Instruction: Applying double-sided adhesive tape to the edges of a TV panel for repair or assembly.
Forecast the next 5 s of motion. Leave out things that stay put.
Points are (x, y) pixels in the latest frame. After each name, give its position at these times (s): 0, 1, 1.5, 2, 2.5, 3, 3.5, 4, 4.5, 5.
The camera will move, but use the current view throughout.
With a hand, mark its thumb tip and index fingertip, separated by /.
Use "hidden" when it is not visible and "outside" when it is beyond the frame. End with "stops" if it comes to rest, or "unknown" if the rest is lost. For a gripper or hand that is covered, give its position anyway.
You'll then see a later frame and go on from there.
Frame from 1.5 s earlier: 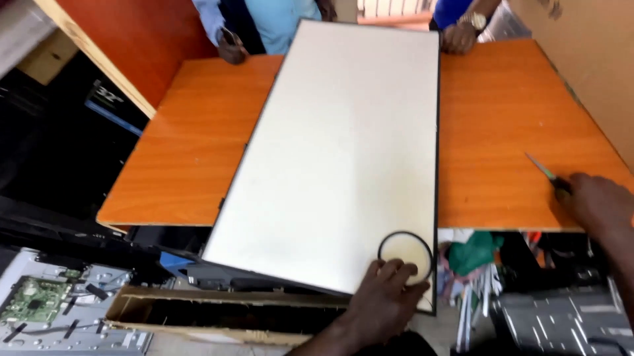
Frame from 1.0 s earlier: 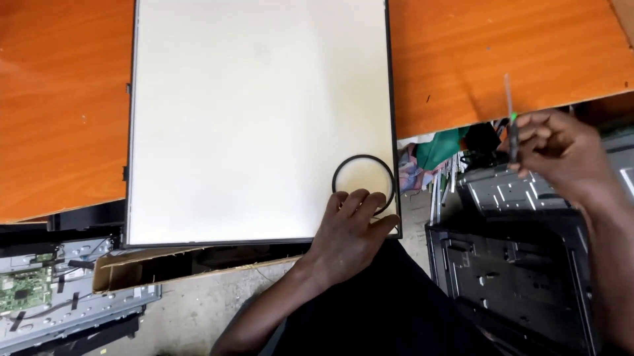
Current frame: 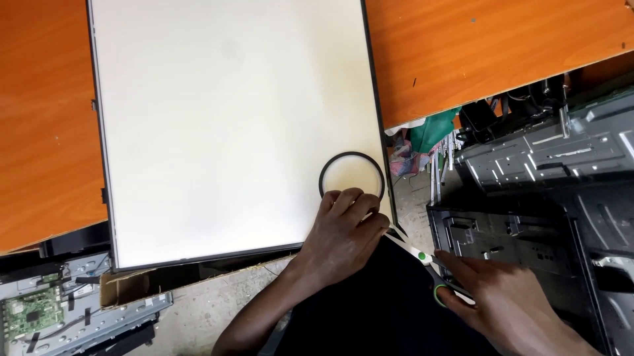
scissors with black and green handles: (425, 258) hidden hidden hidden (421, 265) (407, 252) (404, 250) (404, 250) (433, 248) (423, 205)
left hand: (384, 222)/(379, 225) (386, 219)/(386, 222) (374, 202)/(375, 203) (372, 238)/(378, 227) (379, 227)/(379, 230) (384, 229)/(382, 229) (382, 229)/(382, 229) (376, 226)/(379, 230) (376, 221)/(378, 225) (380, 225)/(377, 224)
right hand: (441, 293)/(439, 255) (421, 234)/(418, 208) unknown

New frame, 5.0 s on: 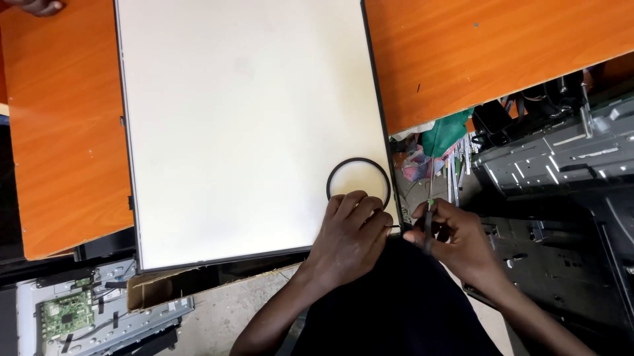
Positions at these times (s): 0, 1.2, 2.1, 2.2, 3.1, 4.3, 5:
scissors with black and green handles: (430, 204) (471, 112) (427, 58) (427, 58) hidden hidden hidden
thin black roll of double-sided tape: (359, 187) (356, 192) (345, 220) (355, 237) outside outside outside
left hand: (388, 225)/(385, 224) (380, 224)/(391, 224) (330, 252)/(342, 238) (314, 253)/(334, 245) outside outside outside
right hand: (406, 239)/(415, 222) (454, 147)/(463, 121) (415, 151)/(410, 133) (393, 202)/(374, 167) outside outside outside

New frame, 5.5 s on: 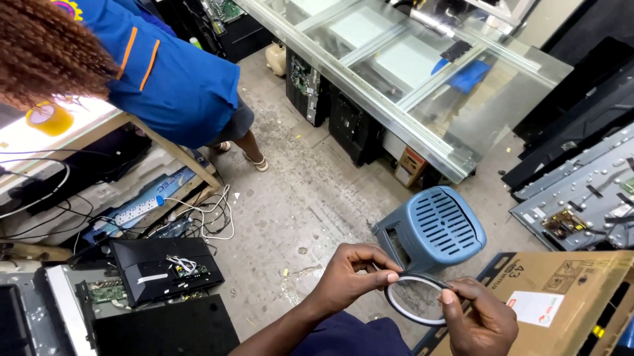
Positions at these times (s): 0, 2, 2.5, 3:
thin black roll of double-sided tape: (418, 299) hidden hidden (19, 169)

